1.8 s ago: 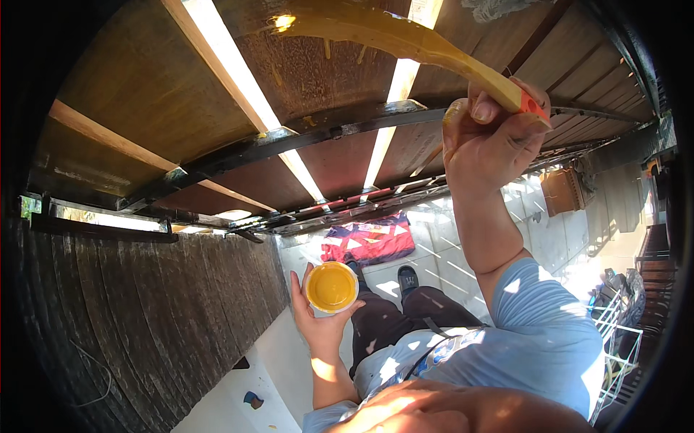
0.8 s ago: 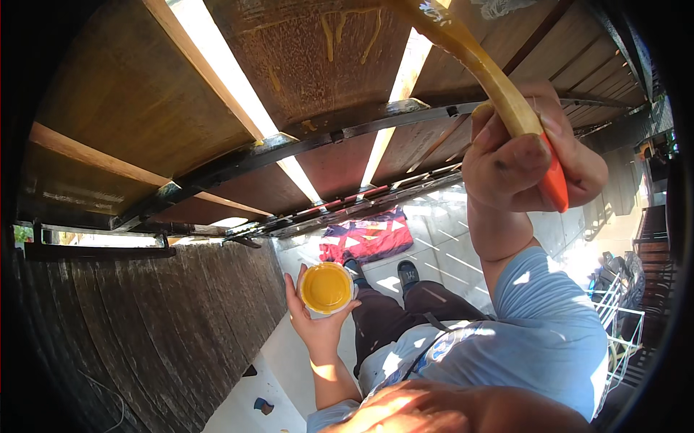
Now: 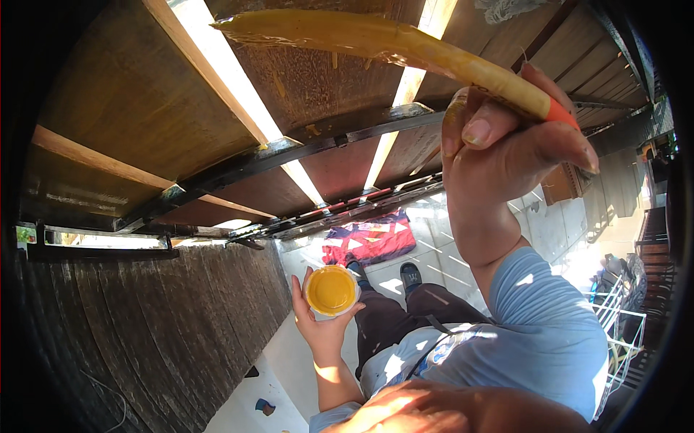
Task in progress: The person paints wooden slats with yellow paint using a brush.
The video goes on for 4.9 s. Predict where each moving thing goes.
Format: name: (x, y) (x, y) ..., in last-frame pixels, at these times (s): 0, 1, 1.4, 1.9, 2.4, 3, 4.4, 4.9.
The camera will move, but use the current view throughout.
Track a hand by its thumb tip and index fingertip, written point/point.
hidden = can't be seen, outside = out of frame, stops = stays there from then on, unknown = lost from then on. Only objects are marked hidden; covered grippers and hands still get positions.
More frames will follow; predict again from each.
wooden paintbrush with orange tip: (418, 51) (530, 20) (552, 29) (412, 30) (431, 5) (508, 28) (425, 32) (494, 49)
small tub of yellow paint: (331, 291) (330, 289) (340, 287) (342, 288) (339, 287) hidden (346, 292) (354, 290)
right hand: (586, 162)/(492, 38) (601, 53)/outside (628, 111)/(574, 46) (573, 91)/(459, 27) (539, 52)/(482, 5) (599, 121)/(555, 50) (534, 76)/(482, 44) (567, 93)/(529, 67)

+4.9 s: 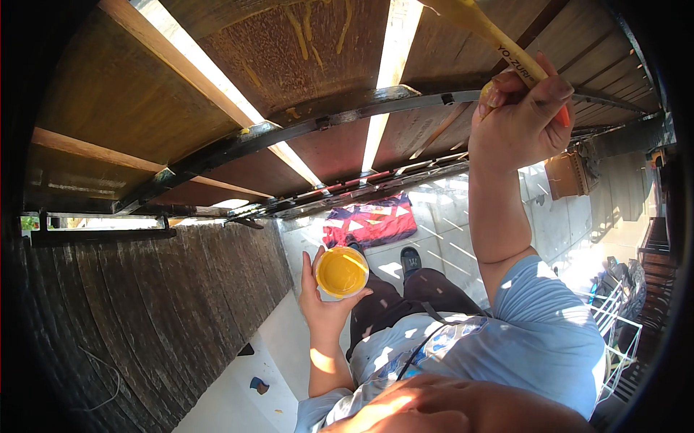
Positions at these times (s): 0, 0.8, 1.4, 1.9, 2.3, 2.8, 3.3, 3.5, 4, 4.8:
wooden paintbrush with orange tip: (483, 28) (343, 64) (435, 35) (466, 65) (398, 89) (353, 73) (386, 56) (425, 55) (436, 85) (351, 118)
right hand: (565, 78)/(524, 49) (449, 95)/(423, 59) (537, 86)/(499, 57) (566, 142)/(536, 88) (505, 157)/(486, 85) (439, 125)/(428, 78) (474, 117)/(468, 73) (503, 124)/(499, 81) (511, 157)/(513, 115) (419, 151)/(416, 112)

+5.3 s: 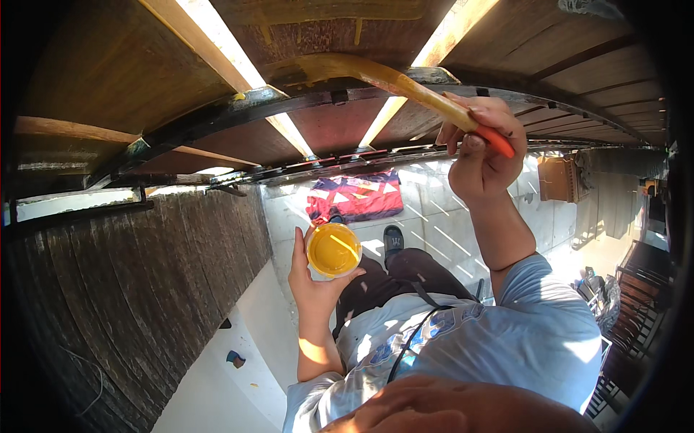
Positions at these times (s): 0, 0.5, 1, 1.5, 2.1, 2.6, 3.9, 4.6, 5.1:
wooden paintbrush with orange tip: (399, 83) (465, 93) (413, 108) (382, 135) (373, 84) (421, 75) (451, 87) (412, 113) (410, 90)
small tub of yellow paint: (333, 250) (348, 256) (342, 263) (331, 260) (318, 245) (328, 249) (337, 258) (329, 266) (329, 269)
left hand: (364, 270)/(297, 227) (378, 275)/(312, 232) (372, 280)/(307, 241) (361, 278)/(298, 236) (346, 267)/(287, 219) (355, 270)/(297, 224) (365, 279)/(306, 233) (358, 284)/(296, 244) (358, 285)/(296, 246)
right hand: (463, 134)/(470, 109) (520, 165)/(529, 133) (483, 174)/(490, 136) (465, 181)/(457, 133) (463, 100)/(450, 91) (524, 110)/(501, 95) (501, 123)/(510, 111) (490, 156)/(485, 129) (458, 121)/(470, 105)

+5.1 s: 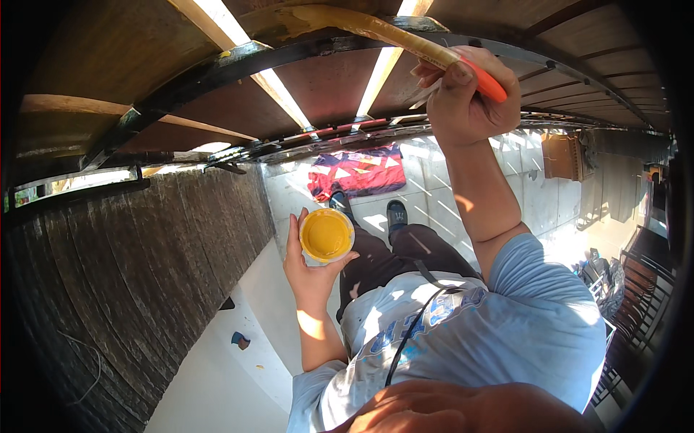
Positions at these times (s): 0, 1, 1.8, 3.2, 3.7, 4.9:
wooden paintbrush with orange tip: (396, 36) (462, 58) (414, 149) (525, 214) (486, 109) (345, 43)
small tub of yellow paint: (326, 236) (329, 221) (295, 213) (404, 228) (352, 238) (315, 288)
left hand: (357, 253)/(293, 213) (372, 245)/(280, 195) (344, 234)/(249, 185) (445, 245)/(338, 207) (404, 256)/(291, 217) (357, 300)/(262, 268)
right hand: (448, 62)/(460, 49) (548, 138)/(546, 86) (495, 182)/(502, 178) (571, 228)/(568, 200) (567, 124)/(539, 95) (403, 61)/(426, 61)

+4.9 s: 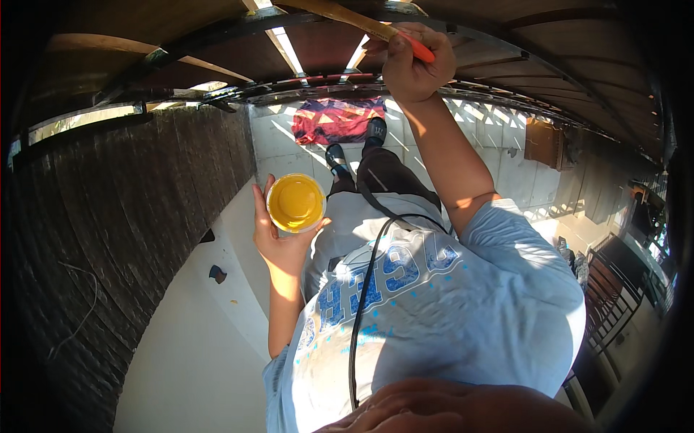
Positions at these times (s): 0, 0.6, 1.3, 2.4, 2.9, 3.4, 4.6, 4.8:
wooden paintbrush with orange tip: (345, 15) (438, 24) (342, 13) (422, 33) (353, 0) (426, 10) outside outside
right hand: (387, 33)/(405, 35) (474, 64)/(487, 63) (374, 32)/(394, 32) (471, 91)/(483, 74) (389, 24)/(408, 26) (460, 43)/(473, 44) (377, 15)/(400, 13) (412, 18)/(432, 17)

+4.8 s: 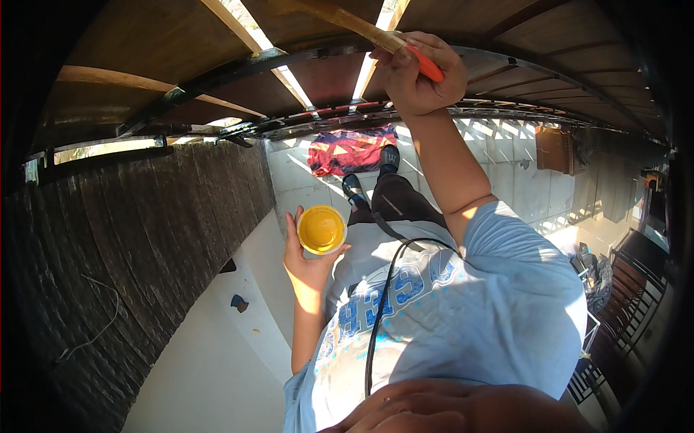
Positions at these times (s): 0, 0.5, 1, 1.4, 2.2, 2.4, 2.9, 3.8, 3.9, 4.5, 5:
wooden paintbrush with orange tip: (352, 23) (442, 31) (364, 42) (360, 11) (484, 42) (420, 50) (349, 38) (348, 71) (334, 65) (380, 52) (412, 66)
small tub of yellow paint: (321, 231) (328, 228) (326, 229) (322, 230) (332, 225) (334, 224) (328, 229) (329, 226) (330, 227) (334, 223) (337, 223)
left hand: (348, 244)/(286, 211) (353, 244)/(292, 208) (353, 245)/(290, 210) (351, 245)/(288, 213) (358, 241)/(298, 204) (359, 240)/(299, 203) (355, 245)/(292, 210) (355, 243)/(296, 207) (355, 243)/(297, 208) (357, 239)/(303, 203) (361, 239)/(307, 203)
right hand: (393, 47)/(410, 43) (478, 69)/(493, 69) (417, 76)/(435, 66) (403, 37)/(419, 34) (519, 99)/(527, 90) (484, 108)/(489, 89) (373, 64)/(393, 60) (380, 98)/(396, 84) (350, 89)/(373, 81) (404, 78)/(426, 72) (444, 109)/(450, 89)

